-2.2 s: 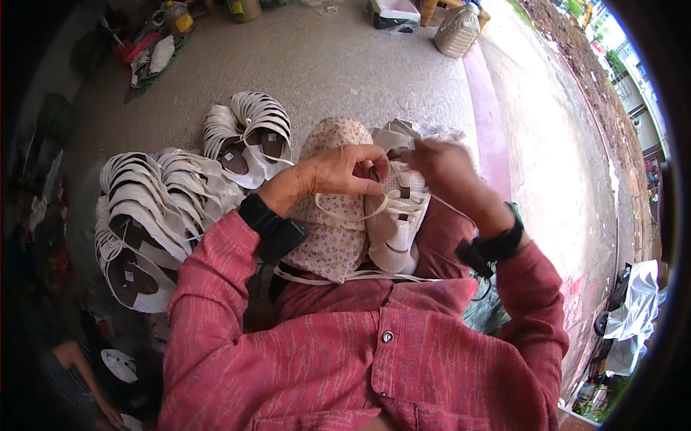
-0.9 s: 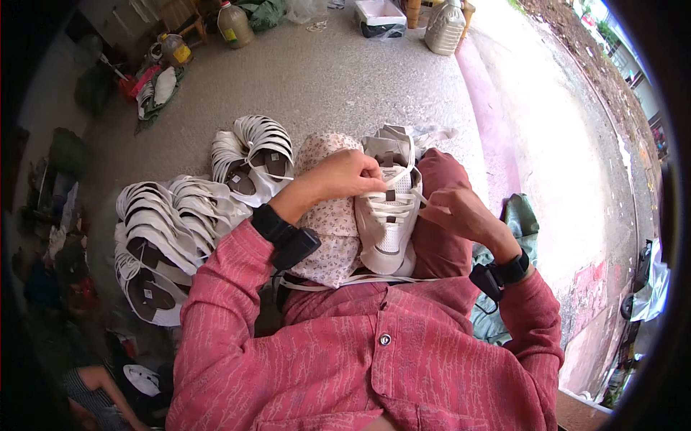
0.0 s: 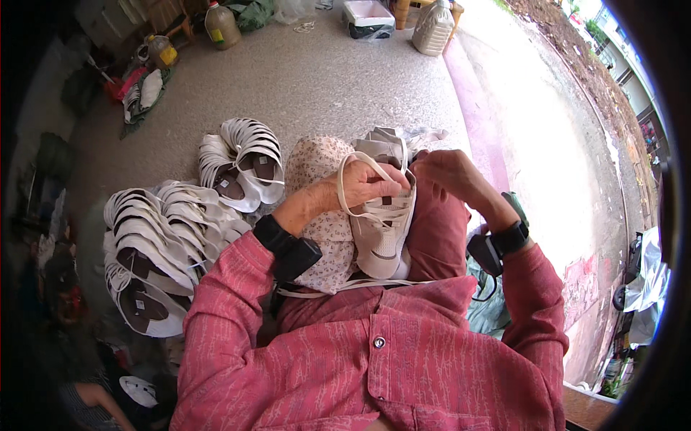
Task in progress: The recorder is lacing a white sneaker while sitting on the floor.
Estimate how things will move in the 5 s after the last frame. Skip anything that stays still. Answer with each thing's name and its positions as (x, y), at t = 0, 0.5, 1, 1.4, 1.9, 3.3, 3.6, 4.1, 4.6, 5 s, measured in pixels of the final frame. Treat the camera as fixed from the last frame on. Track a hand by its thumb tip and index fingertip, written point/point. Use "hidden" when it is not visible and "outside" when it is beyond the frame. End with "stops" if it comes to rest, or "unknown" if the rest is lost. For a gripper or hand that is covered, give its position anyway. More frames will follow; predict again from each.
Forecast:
left hand: (398, 188)/(404, 183) (378, 157)/(389, 168) (350, 181)/(346, 175) (364, 207)/(359, 198) (366, 215)/(358, 208) (389, 164)/(391, 162) (392, 204)/(386, 192) (285, 165)/(280, 168) (259, 177)/(259, 163) (257, 176)/(258, 167)
right hand: (422, 166)/(426, 180) (407, 205)/(406, 200) (406, 207)/(413, 198) (407, 216)/(416, 206) (405, 209)/(421, 212) (407, 144)/(403, 151) (403, 157)/(391, 158) (470, 162)/(460, 166) (476, 163)/(465, 160) (474, 163)/(461, 156)

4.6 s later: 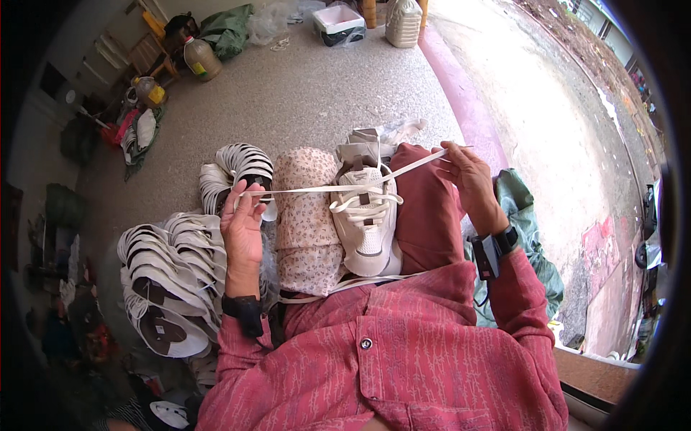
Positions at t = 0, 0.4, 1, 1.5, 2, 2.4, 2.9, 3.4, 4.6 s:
left hand: (245, 197)/(244, 184) (247, 196)/(246, 187) (337, 212)/(334, 195) (326, 185)/(335, 189) (325, 189)/(330, 197) (326, 191)/(334, 192) (325, 183)/(326, 185) (314, 190)/(313, 195) (261, 173)/(270, 172)
right hand: (455, 145)/(444, 146) (454, 146)/(441, 142) (406, 206)/(397, 189) (399, 191)/(408, 192) (397, 189)/(406, 189) (398, 190)/(408, 191) (398, 197)/(409, 196) (413, 199)/(419, 197) (450, 155)/(439, 156)

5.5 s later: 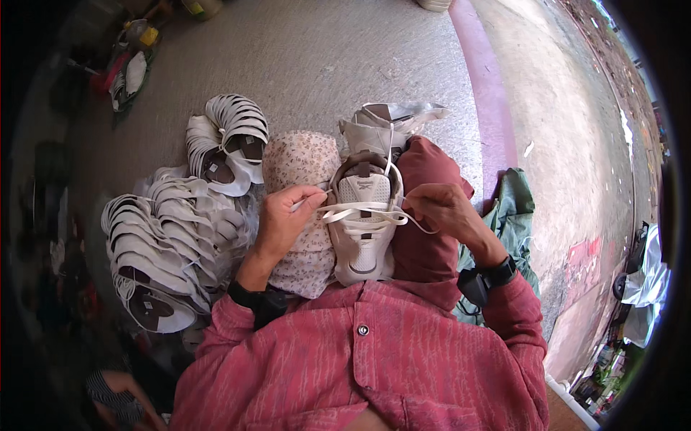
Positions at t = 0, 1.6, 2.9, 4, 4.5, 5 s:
left hand: (321, 199)/(319, 197) (334, 201)/(329, 194) (384, 195)/(385, 191) (313, 152)/(310, 146) (345, 213)/(345, 198) (352, 199)/(350, 190)
right hand: (414, 201)/(408, 210) (355, 198)/(352, 191) (409, 204)/(408, 207) (417, 199)/(409, 183) (397, 210)/(393, 204) (404, 205)/(395, 192)

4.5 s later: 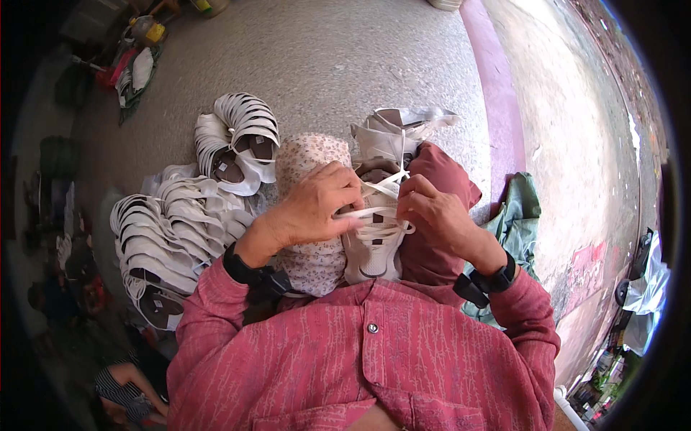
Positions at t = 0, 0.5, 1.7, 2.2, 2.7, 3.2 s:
white sneaker upper: (376, 222) (376, 222) (377, 224) (380, 225) (378, 214) (375, 107)
white shoelace: (378, 211) (378, 212) (378, 214) (382, 209) (379, 190) (405, 103)
left hand: (357, 220)/(357, 205) (364, 206)/(362, 197) (400, 193)/(393, 185) (355, 236)/(356, 221) (355, 245)/(376, 233) (354, 56)/(356, 43)
right hand: (407, 218)/(404, 211) (415, 213)/(406, 200) (415, 214)/(424, 213) (426, 233)/(439, 232) (397, 280)/(391, 255) (387, 254)/(392, 221)

